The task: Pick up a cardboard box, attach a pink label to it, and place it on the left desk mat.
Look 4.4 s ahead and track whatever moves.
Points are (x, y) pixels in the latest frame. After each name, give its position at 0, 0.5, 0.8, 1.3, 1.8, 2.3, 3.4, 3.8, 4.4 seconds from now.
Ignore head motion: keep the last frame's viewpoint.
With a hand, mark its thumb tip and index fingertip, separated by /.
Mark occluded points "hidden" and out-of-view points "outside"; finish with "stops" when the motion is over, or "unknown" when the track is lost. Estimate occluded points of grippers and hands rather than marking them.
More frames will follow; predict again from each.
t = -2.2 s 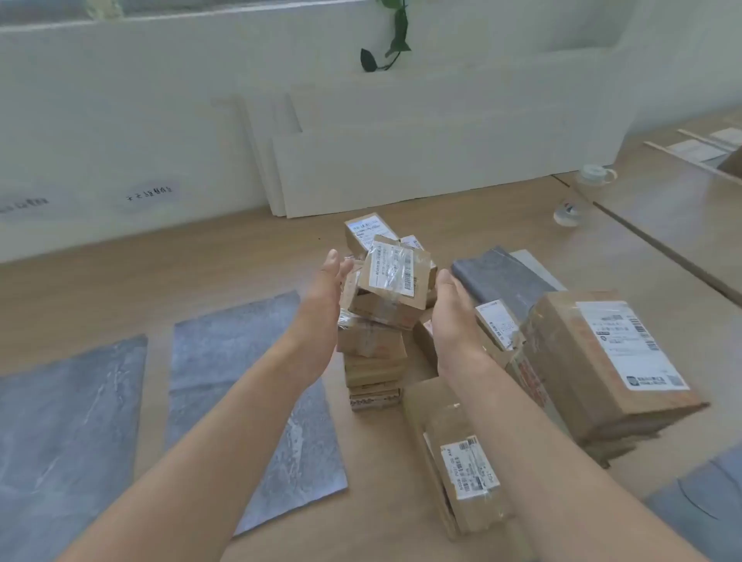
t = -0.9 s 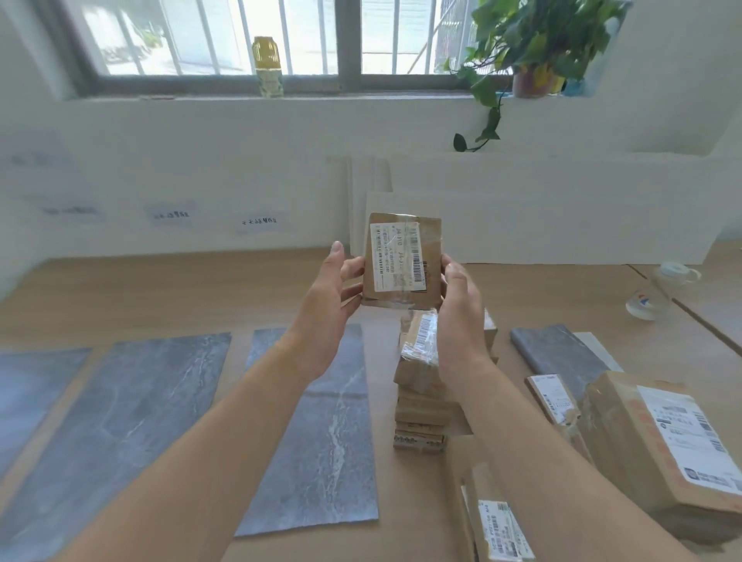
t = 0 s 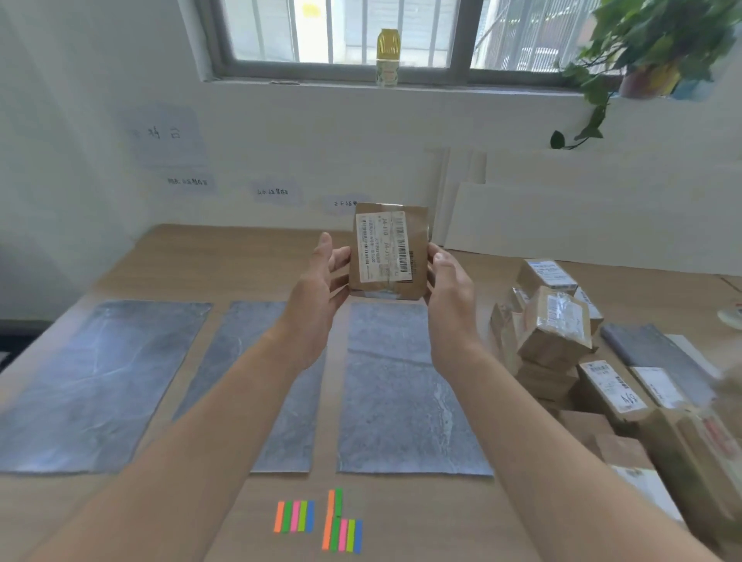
small square cardboard box: (390, 250) (274, 283) (214, 318) (147, 384) (175, 475) (191, 514) (199, 510) stops
left hand: (326, 235)/(368, 249) (190, 272)/(247, 282) (122, 312)/(190, 315) (61, 374)/(121, 383) (107, 468)/(150, 477) (129, 507)/(164, 516) (257, 538)/(278, 518) (263, 548)/(285, 529) (263, 555)/(286, 530)
right hand: (437, 256)/(420, 244) (325, 291)/(313, 274) (273, 322)/(248, 309) (185, 391)/(165, 380) (206, 482)/(193, 471) (219, 521)/(203, 512) (292, 534)/(292, 512) (293, 524)/(291, 513) (295, 517)/(289, 519)

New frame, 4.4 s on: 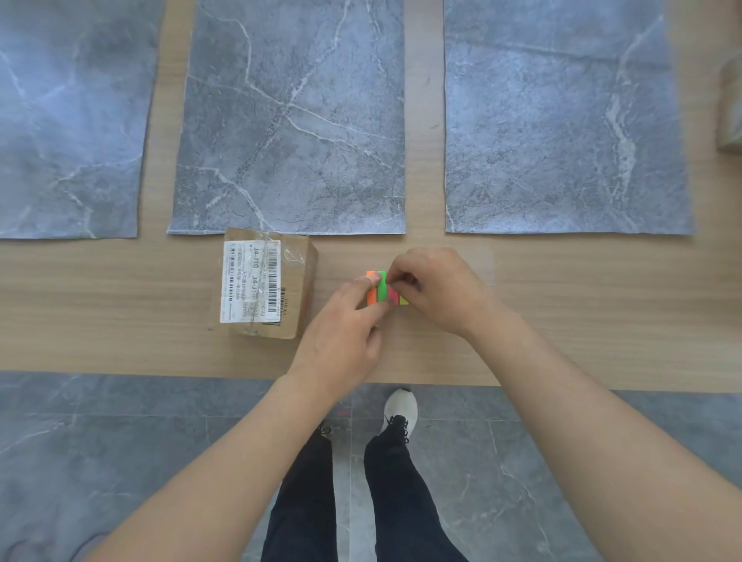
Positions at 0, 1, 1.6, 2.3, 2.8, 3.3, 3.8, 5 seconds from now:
small square cardboard box: (264, 284) (264, 284) (264, 284) (264, 284) (264, 284) (249, 265) outside hidden
pink sticky label: (393, 292) (238, 335) (251, 349) (267, 342) (269, 335) (251, 328) outside hidden
left hand: (366, 328)/(390, 302) (232, 342)/(239, 337) (250, 346)/(254, 351) (266, 340)/(266, 336) (172, 324)/(196, 289) (113, 285)/(179, 259) unknown
right hand: (400, 286)/(392, 288) (258, 359)/(253, 349) (297, 330)/(265, 285) (274, 327)/(269, 289) (266, 333)/(266, 285) (289, 270)/(263, 252) unknown

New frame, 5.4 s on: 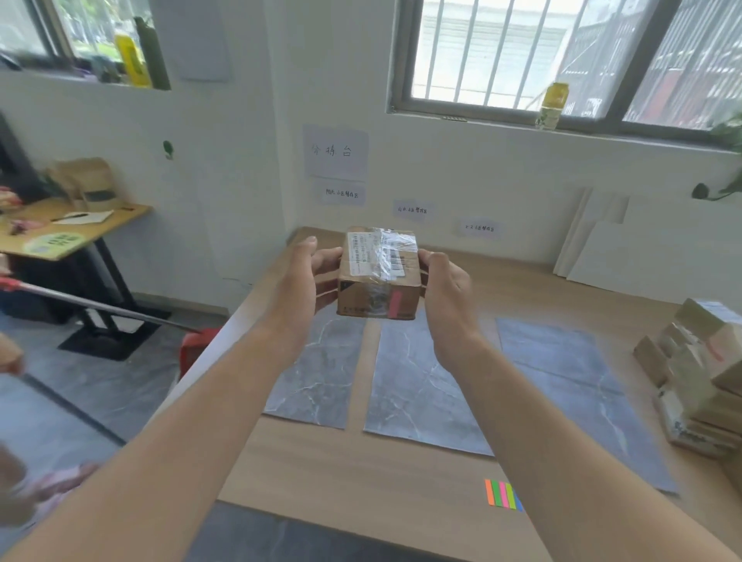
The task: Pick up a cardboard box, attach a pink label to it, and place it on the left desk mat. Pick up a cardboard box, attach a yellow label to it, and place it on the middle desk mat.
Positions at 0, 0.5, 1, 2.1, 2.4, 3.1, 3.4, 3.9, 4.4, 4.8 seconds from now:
small square cardboard box: (379, 273) (279, 241) (280, 252) (289, 295) (292, 300) stops
pink sticky label: (394, 304) (278, 262) (281, 268) (290, 309) stops
left hand: (308, 242)/(355, 253) (227, 210)/(256, 225) (245, 232)/(263, 242) (269, 285)/(279, 286) (265, 279)/(269, 280) (271, 227)/(286, 231) (280, 209)/(297, 211) (321, 243)/(338, 244) (363, 290)/(381, 292) (422, 328)/(435, 332)
right hand: (429, 263)/(404, 272) (305, 232)/(284, 223) (299, 246)/(283, 234) (299, 295)/(294, 290) (302, 286)/(309, 286) (304, 238)/(307, 240) (316, 221)/(317, 220) (370, 258)/(364, 252) (409, 310)/(402, 303) (470, 355)/(460, 344)

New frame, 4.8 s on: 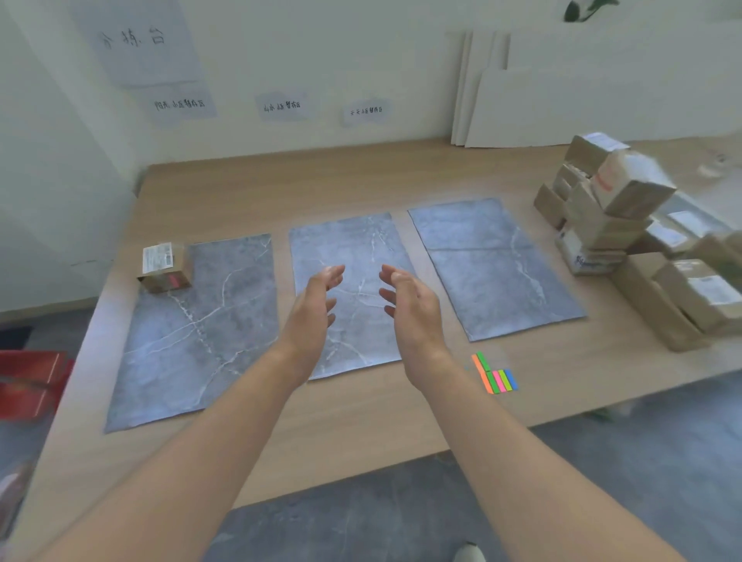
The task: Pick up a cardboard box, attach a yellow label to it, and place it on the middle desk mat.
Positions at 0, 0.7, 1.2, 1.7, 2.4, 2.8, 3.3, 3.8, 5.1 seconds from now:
oblong taped cardboard box: (632, 183) (632, 183) (632, 183) (636, 183) (644, 146) (634, 127) (587, 125) (561, 149) (392, 317)
left hand: (328, 267)/(348, 262) (633, 203)/(633, 206) (664, 161)/(664, 166) (646, 155)/(663, 156) (675, 118)/(691, 121) (677, 96)/(694, 101) (610, 86)/(635, 95) (584, 110)/(597, 123) (355, 307)/(375, 311)
right hand: (396, 277)/(381, 266) (711, 217)/(683, 209) outside/(719, 166) (698, 164)/(674, 174) (713, 128)/(691, 131) (715, 106)/(684, 112) (667, 106)/(650, 116) (663, 125)/(614, 136) (437, 307)/(419, 307)

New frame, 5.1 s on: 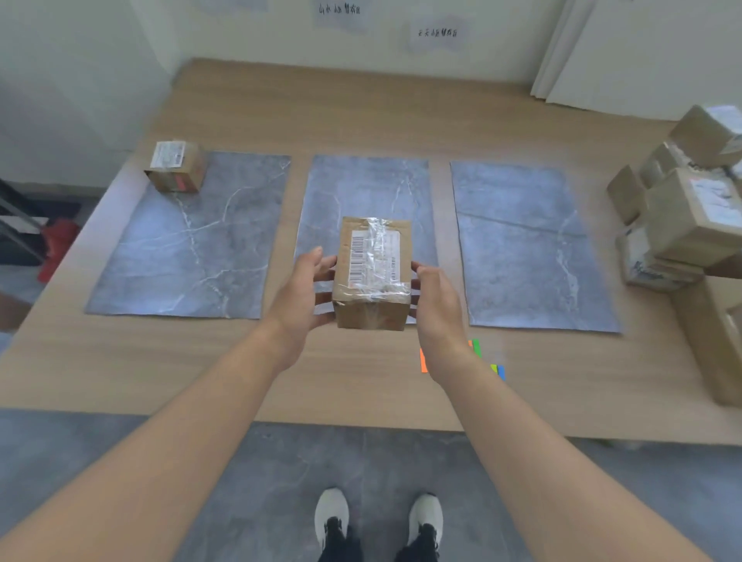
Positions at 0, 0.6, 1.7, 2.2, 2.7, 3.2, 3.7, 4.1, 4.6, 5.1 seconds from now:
oblong taped cardboard box: (373, 272) (369, 344) (372, 356) stops
yellow sticky label: (445, 361) (445, 361) (445, 361) (445, 361) (445, 361) (444, 363) (447, 358) (468, 346) (440, 400) (384, 427)
left hand: (317, 247)/(345, 260) (324, 329)/(348, 334) (341, 354)/(347, 344) (439, 359)/(446, 339) (438, 400)/(440, 369) (438, 401)/(438, 377) (439, 398)/(438, 373) (454, 367)/(452, 364) (435, 393)/(436, 394) (384, 424)/(385, 419)
right hand: (419, 272)/(397, 267) (400, 347)/(387, 359) (426, 363)/(411, 358) (465, 370)/(450, 356) (448, 371)/(445, 357) (451, 358)/(438, 352) (452, 349)/(448, 348) (476, 351)/(476, 344) (449, 411)/(445, 397) (415, 410)/(401, 390)

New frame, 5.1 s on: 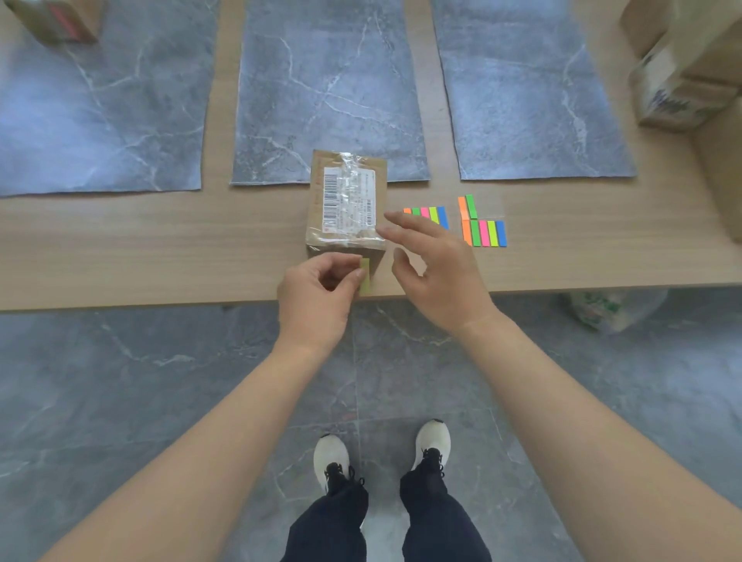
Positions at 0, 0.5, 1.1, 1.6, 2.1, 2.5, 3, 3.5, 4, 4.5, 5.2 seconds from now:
oblong taped cardboard box: (348, 209) (348, 209) (345, 213) (345, 212) (318, 93) outside hidden outside outside outside outside
yellow sticky label: (364, 273) (368, 271) (364, 257) (360, 258) (344, 134) hidden hidden outside outside outside outside
left hand: (364, 271)/(365, 263) (366, 264)/(353, 271) (323, 276)/(319, 277) (267, 242)/(306, 229) (200, 96)/(270, 92) unknown
right hand: (402, 250)/(382, 228) (378, 264)/(372, 242) (370, 261)/(378, 246) (380, 238)/(375, 211) (385, 93)/(353, 56) unknown

